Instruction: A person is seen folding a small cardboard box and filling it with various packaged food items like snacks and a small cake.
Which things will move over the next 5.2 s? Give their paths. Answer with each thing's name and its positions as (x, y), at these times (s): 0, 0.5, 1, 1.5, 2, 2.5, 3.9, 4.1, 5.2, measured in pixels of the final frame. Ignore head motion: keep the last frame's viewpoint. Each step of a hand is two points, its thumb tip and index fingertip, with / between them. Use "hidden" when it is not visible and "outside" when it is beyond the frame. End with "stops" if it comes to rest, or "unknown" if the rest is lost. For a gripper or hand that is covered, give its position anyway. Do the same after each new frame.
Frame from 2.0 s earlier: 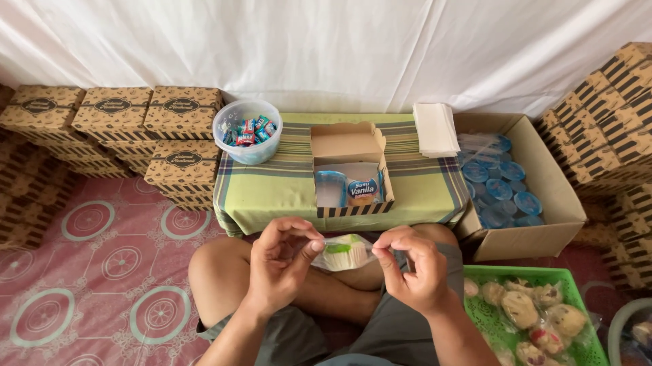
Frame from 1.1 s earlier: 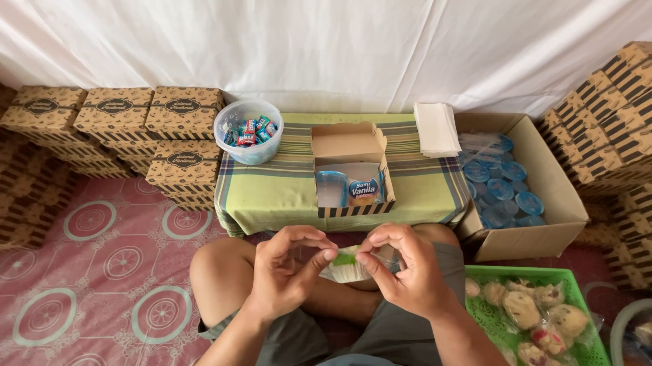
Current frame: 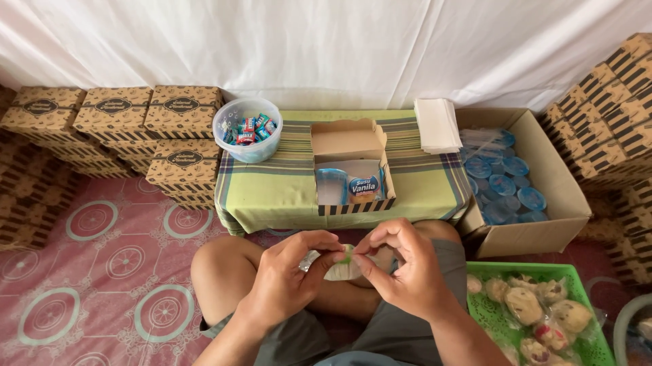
small green-topped cake in clear wrapper: (343, 264) (347, 265) (351, 269) (351, 256) (345, 266) (347, 273) (363, 163) (362, 166) (360, 157)
left hand: (337, 257)/(334, 240) (344, 264)/(340, 226) (341, 269)/(343, 234) (311, 256)/(322, 239) (360, 284)/(359, 249) (344, 300)/(342, 234) (357, 176)/(347, 150) (360, 189)/(356, 155) (362, 164)/(353, 141)
right hand: (357, 264)/(373, 242) (361, 264)/(374, 241) (359, 256)/(377, 242) (374, 244)/(399, 233) (321, 271)/(327, 253) (368, 244)/(367, 246) (362, 160)/(386, 142) (361, 160)/(386, 141) (368, 156)/(365, 137)

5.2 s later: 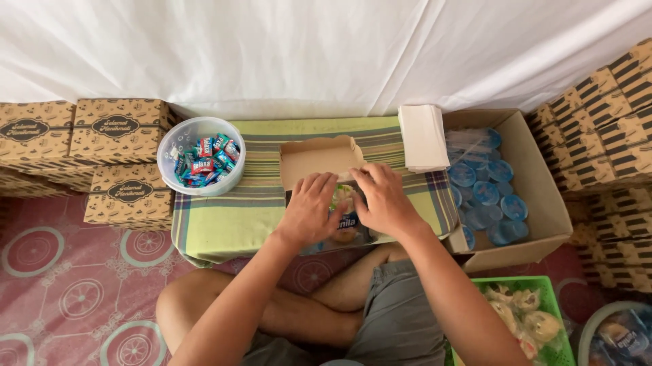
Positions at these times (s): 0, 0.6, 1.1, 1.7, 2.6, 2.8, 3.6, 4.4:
left hand: (346, 205)/(335, 175) (334, 190)/(331, 189) (337, 190)/(330, 195) (340, 220)/(325, 193) (336, 217)/(331, 189) (338, 217)/(328, 194) (343, 208)/(332, 193) (345, 212)/(345, 191)
right hand: (353, 194)/(349, 173) (359, 185)/(362, 187) (356, 183)/(360, 188) (351, 211)/(354, 184) (357, 211)/(354, 183) (357, 210)/(353, 184) (353, 197)/(355, 183) (355, 212)/(355, 186)

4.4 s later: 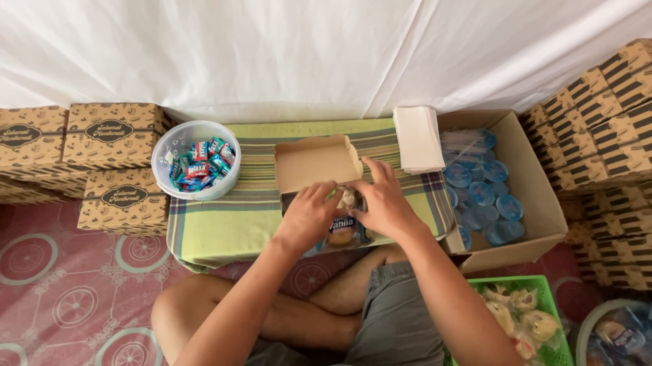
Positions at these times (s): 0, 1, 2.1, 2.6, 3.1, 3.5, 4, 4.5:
small blue and red wrapped candy: hidden hidden hidden (325, 242) (333, 265) (344, 257) (346, 249) (346, 225)
left hand: (341, 212)/(341, 191) (295, 208)/(293, 195) (217, 156)/(213, 144) (319, 256)/(330, 239) (332, 276)/(335, 264) (338, 264)/(340, 255) (338, 254)/(334, 228) (337, 232)/(339, 221)
right hand: (351, 212)/(351, 186) (384, 204)/(390, 198) (391, 214)/(402, 199) (335, 247)/(331, 237) (340, 274)/(339, 263) (350, 263)/(348, 255) (357, 249)/(353, 245) (353, 228)/(354, 223)

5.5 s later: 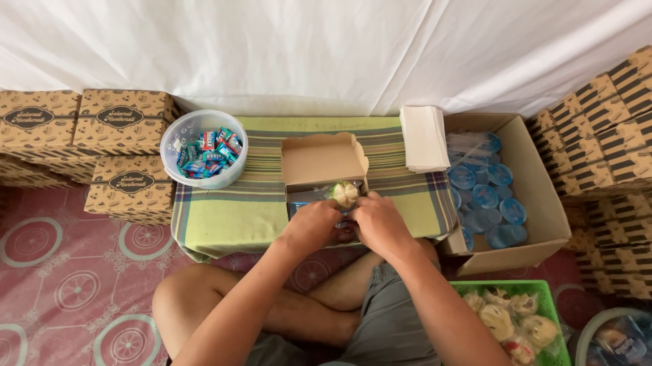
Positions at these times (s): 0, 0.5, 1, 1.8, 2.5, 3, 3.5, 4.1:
small patterned cardboard snack box with hinged lid: (326, 188) (326, 188) (326, 188) (326, 188) (330, 186) (335, 197) (335, 202) (336, 202)
left hand: (335, 234)/(332, 226) (336, 231)/(329, 225) (336, 231)/(332, 224) (263, 193)/(268, 185) (290, 165)/(292, 171) (284, 154)/(279, 136) (288, 172)/(285, 153) (302, 178)/(286, 160)
right hand: (356, 226)/(360, 226) (352, 227)/(358, 227) (355, 221)/(359, 224) (383, 191)/(382, 186) (356, 165)/(363, 152) (369, 158)/(376, 146) (381, 169)/(382, 147) (382, 171)/(391, 151)

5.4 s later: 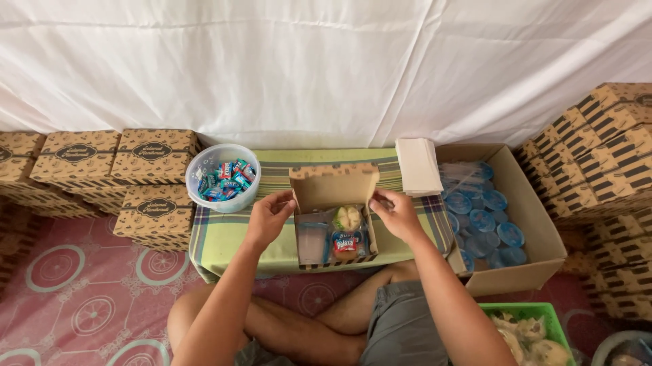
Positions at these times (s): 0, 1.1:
left hand: (294, 205)/(291, 193) (300, 216)/(296, 206)
right hand: (370, 203)/(372, 191) (371, 206)/(377, 210)

